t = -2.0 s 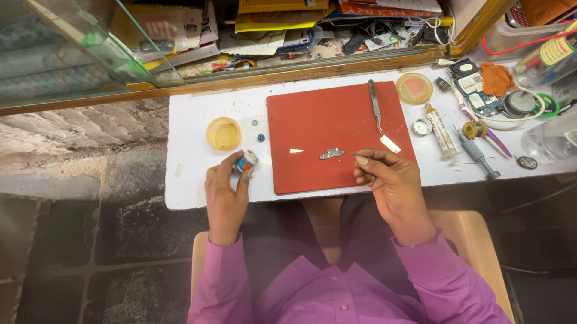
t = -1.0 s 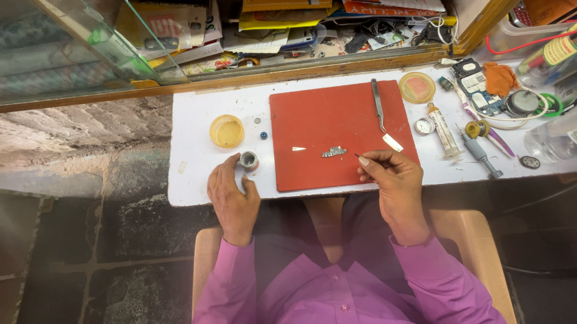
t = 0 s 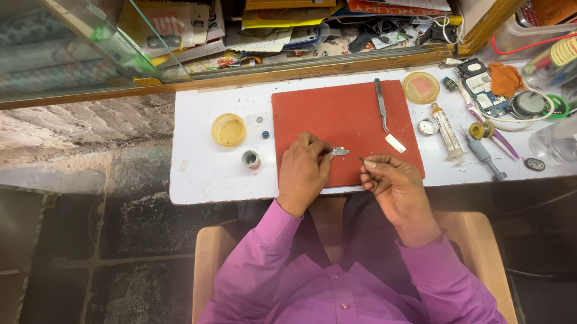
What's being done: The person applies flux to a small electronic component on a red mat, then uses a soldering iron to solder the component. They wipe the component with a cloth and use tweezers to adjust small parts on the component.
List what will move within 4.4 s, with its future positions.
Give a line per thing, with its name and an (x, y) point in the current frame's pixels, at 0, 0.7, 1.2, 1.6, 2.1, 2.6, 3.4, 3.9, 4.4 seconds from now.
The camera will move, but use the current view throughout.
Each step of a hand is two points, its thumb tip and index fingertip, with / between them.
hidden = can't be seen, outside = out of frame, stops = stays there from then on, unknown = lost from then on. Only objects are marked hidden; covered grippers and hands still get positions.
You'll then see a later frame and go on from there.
small dark circuit board: (336, 152) (342, 149) (344, 151) (344, 151) (345, 151) (344, 151) (344, 152) (330, 145) (325, 147)
left hand: (330, 156)/(328, 151) (341, 156)/(342, 147) (340, 157)/(342, 149) (340, 157)/(341, 149) (340, 157)/(341, 149) (339, 158)/(341, 149) (338, 158)/(341, 150) (326, 145)/(327, 142) (269, 166)/(229, 158)
right hand: (374, 163)/(370, 161) (375, 163)/(379, 156) (359, 164)/(359, 159) (358, 162)/(359, 159) (358, 162)/(358, 158) (357, 163)/(357, 159) (358, 163)/(358, 160) (372, 159)/(374, 157) (362, 172)/(366, 165)

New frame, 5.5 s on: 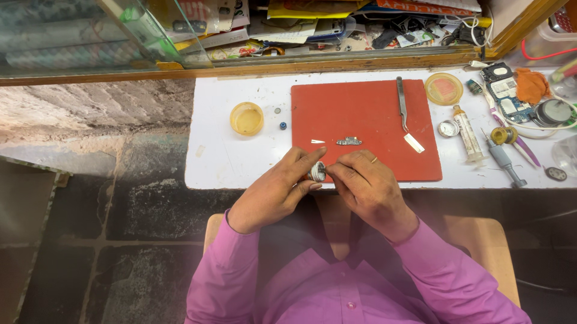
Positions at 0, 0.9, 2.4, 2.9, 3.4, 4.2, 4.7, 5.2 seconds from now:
small solder paste jar: (315, 172) (311, 170) (306, 170) (307, 174) (310, 176) (249, 151) stops
thin metal blade: (325, 170) (335, 170) (323, 172) hidden hidden (354, 157) (370, 157) (381, 155)
left hand: (314, 186)/(326, 147) (309, 184)/(321, 151) (310, 181)/(313, 153) (307, 187)/(317, 159) (308, 188)/(319, 161) (262, 162)/(246, 135) (339, 145)/(337, 136) (350, 144)/(347, 139)
right hand: (333, 172)/(331, 165) (345, 174)/(345, 171) (332, 178)/(332, 171) (325, 179)/(322, 168) (324, 185)/(321, 174) (367, 159)/(364, 159) (383, 161)/(379, 159) (392, 160)/(389, 158)

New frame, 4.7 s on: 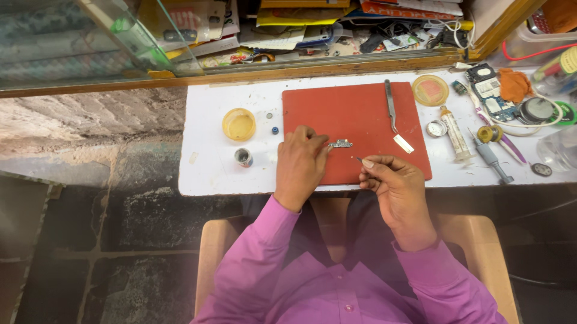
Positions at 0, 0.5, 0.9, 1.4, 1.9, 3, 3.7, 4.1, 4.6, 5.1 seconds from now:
small dark circuit board: (340, 144) (346, 141) (355, 147) (357, 149) (357, 149) (357, 149) (347, 143) (348, 144) (355, 143) (360, 143)
thin metal blade: (360, 159) (370, 158) (366, 158) (363, 155) (362, 155) (362, 155) (385, 121) stops
left hand: (330, 148)/(328, 139) (341, 147)/(338, 142) (349, 153)/(350, 144) (350, 155)/(350, 145) (350, 154)/(350, 146) (349, 154)/(349, 146) (342, 147)/(342, 140) (342, 148)/(339, 136) (343, 145)/(341, 141) (347, 143)/(343, 141)
right hand: (373, 163)/(369, 161) (382, 162)/(379, 160) (372, 164)/(376, 159) (366, 161)/(369, 157) (366, 160)/(368, 157) (366, 160)/(369, 157) (388, 123)/(388, 122) (474, 152)/(476, 146) unknown

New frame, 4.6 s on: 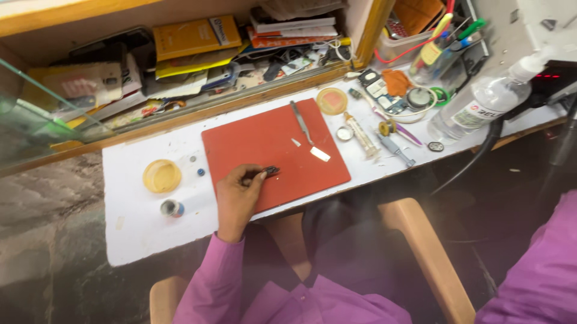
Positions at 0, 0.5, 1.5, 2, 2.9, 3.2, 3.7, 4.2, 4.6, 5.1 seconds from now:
small dark circuit board: (268, 171) (269, 172) (240, 183) (255, 169) (252, 167) (253, 168) (254, 167) (260, 166) (268, 162) (258, 168)
dark corded soldering iron: hidden hidden outside outside outside outside outside outside (441, 222) (352, 185)
left hand: (263, 173)/(260, 170) (265, 172)/(263, 170) (231, 186)/(232, 183) (248, 173)/(248, 169) (246, 170)/(241, 165) (247, 171)/(242, 164) (247, 171)/(243, 164) (253, 169)/(249, 161) (261, 163)/(259, 157) (253, 166)/(250, 164)

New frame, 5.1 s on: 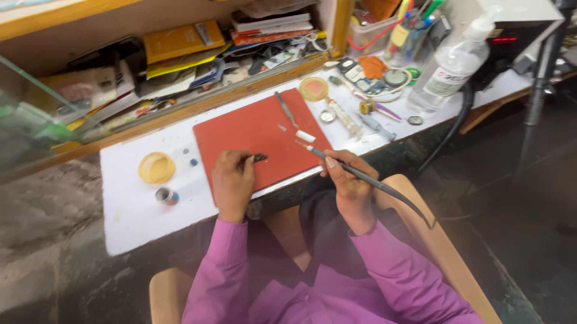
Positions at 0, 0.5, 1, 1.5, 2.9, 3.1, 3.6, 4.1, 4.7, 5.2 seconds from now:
dark corded soldering iron: (343, 166) (324, 174) (317, 164) (319, 163) (312, 163) stops
right hand: (331, 161)/(327, 152) (304, 168)/(307, 161) (304, 164)/(306, 155) (300, 160)/(305, 154) (287, 158)/(290, 151) stops

